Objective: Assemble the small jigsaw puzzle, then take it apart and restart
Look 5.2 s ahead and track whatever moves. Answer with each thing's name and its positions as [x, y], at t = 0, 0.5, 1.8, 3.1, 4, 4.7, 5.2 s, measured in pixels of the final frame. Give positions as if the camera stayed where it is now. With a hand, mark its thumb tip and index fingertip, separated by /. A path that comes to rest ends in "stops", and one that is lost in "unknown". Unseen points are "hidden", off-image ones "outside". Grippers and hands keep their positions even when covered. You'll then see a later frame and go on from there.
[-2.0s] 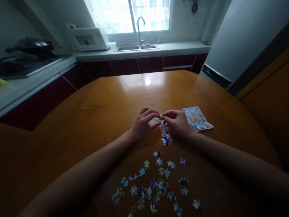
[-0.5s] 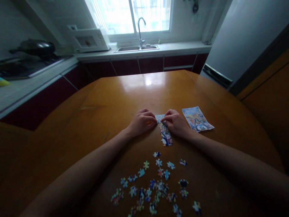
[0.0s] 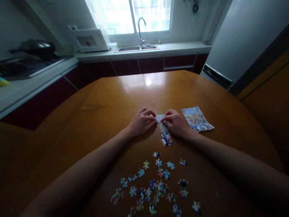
left hand: [157, 122]/[158, 123] [151, 118]/[156, 122] [151, 120]/[160, 123] [148, 118]/[156, 117] [149, 120]/[158, 122] [150, 120]/[158, 124] [150, 119]/[157, 121]

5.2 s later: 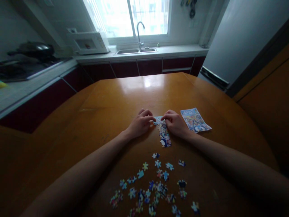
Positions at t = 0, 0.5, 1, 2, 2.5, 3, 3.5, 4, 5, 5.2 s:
pink and green jigsaw piece: [114, 200] [114, 200] [114, 200] [114, 200] [114, 200] [114, 200] [114, 200] [113, 204] [161, 119] [160, 119]
left hand: [149, 121]/[156, 122] [151, 121]/[158, 125] [151, 121]/[157, 125] [149, 122]/[156, 123] [149, 121]/[156, 123] [149, 121]/[156, 123] [149, 121]/[156, 122] [149, 120]/[155, 122] [155, 121]/[157, 118] [159, 126]/[160, 122]
right hand: [166, 119]/[161, 122] [167, 122]/[158, 124] [167, 123]/[157, 125] [165, 121]/[160, 122] [165, 121]/[160, 122] [165, 121]/[161, 122] [165, 121]/[159, 121] [115, 211]/[120, 201] [162, 120]/[160, 120] [161, 121]/[161, 119]

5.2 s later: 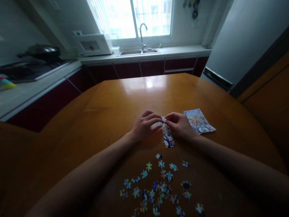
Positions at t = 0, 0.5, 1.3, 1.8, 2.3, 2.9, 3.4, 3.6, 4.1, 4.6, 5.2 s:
pink and green jigsaw piece: [164, 119] [161, 125] stops
left hand: [162, 127]/[163, 123] [160, 126]/[161, 126] [160, 128]/[161, 128] [160, 129]/[162, 129] [158, 123]/[158, 125] [159, 126]/[160, 128] [158, 125]/[159, 127] [159, 126]/[158, 128] [159, 125]/[159, 128] stops
right hand: [164, 122]/[165, 120] [167, 120]/[166, 121] [169, 124]/[165, 128] [169, 124]/[164, 128] [169, 124]/[164, 127] [167, 127]/[160, 129] stops

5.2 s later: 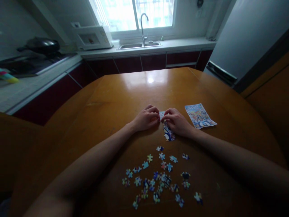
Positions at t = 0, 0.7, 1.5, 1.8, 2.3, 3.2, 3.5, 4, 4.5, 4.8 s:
multicolored jigsaw piece: [144, 195] [144, 195] [144, 195] [144, 195] [144, 195] [144, 195] [144, 195] [142, 196] [151, 150] [156, 128]
left hand: [160, 120]/[161, 121] [156, 118]/[161, 122] [155, 117]/[161, 121] [154, 117]/[161, 122] [154, 118]/[160, 123] [154, 115]/[160, 118] stops
right hand: [167, 121]/[161, 122] [168, 120]/[161, 122] [168, 120]/[161, 122] [168, 120]/[161, 122] [168, 120]/[161, 122] [149, 174]/[147, 174] [148, 184]/[145, 181] [146, 199]/[145, 196] [146, 183]/[144, 184] [157, 130]/[154, 127]

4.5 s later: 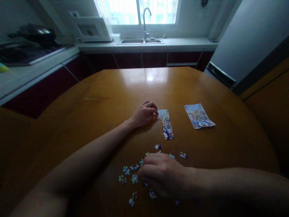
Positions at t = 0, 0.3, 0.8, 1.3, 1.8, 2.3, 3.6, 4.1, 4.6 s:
multicolored jigsaw piece: [150, 148] [155, 126] [163, 115] [161, 119] [161, 122] stops
left hand: [154, 113]/[158, 117] [155, 112]/[158, 115] [161, 119]/[161, 114] [160, 120]/[161, 119] [159, 123]/[162, 123] [159, 123]/[162, 124] [158, 118]/[160, 120] [158, 119]/[160, 121] [158, 122]/[162, 123]
right hand: [144, 180]/[141, 182] [156, 128]/[154, 125] [164, 116]/[163, 114] [166, 112]/[165, 115] [168, 117]/[163, 120] [167, 117]/[163, 120] [165, 120]/[160, 123] [170, 115]/[163, 112] [169, 116]/[163, 113]

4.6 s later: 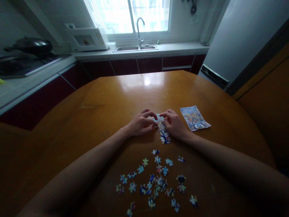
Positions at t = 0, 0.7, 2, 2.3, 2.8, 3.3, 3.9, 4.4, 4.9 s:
left hand: [155, 127]/[159, 128] [154, 126]/[158, 128] [152, 120]/[151, 125] [151, 119]/[151, 124] [152, 119]/[152, 124] [151, 119]/[152, 124] [154, 125]/[156, 128] [154, 125]/[156, 129] [153, 123]/[156, 126]
right hand: [166, 120]/[159, 117] [165, 120]/[159, 119] [166, 120]/[160, 119] [166, 120]/[160, 119] [165, 120]/[160, 120] [166, 120]/[160, 120] [164, 124]/[158, 127] [163, 124]/[158, 129] [167, 121]/[161, 124]

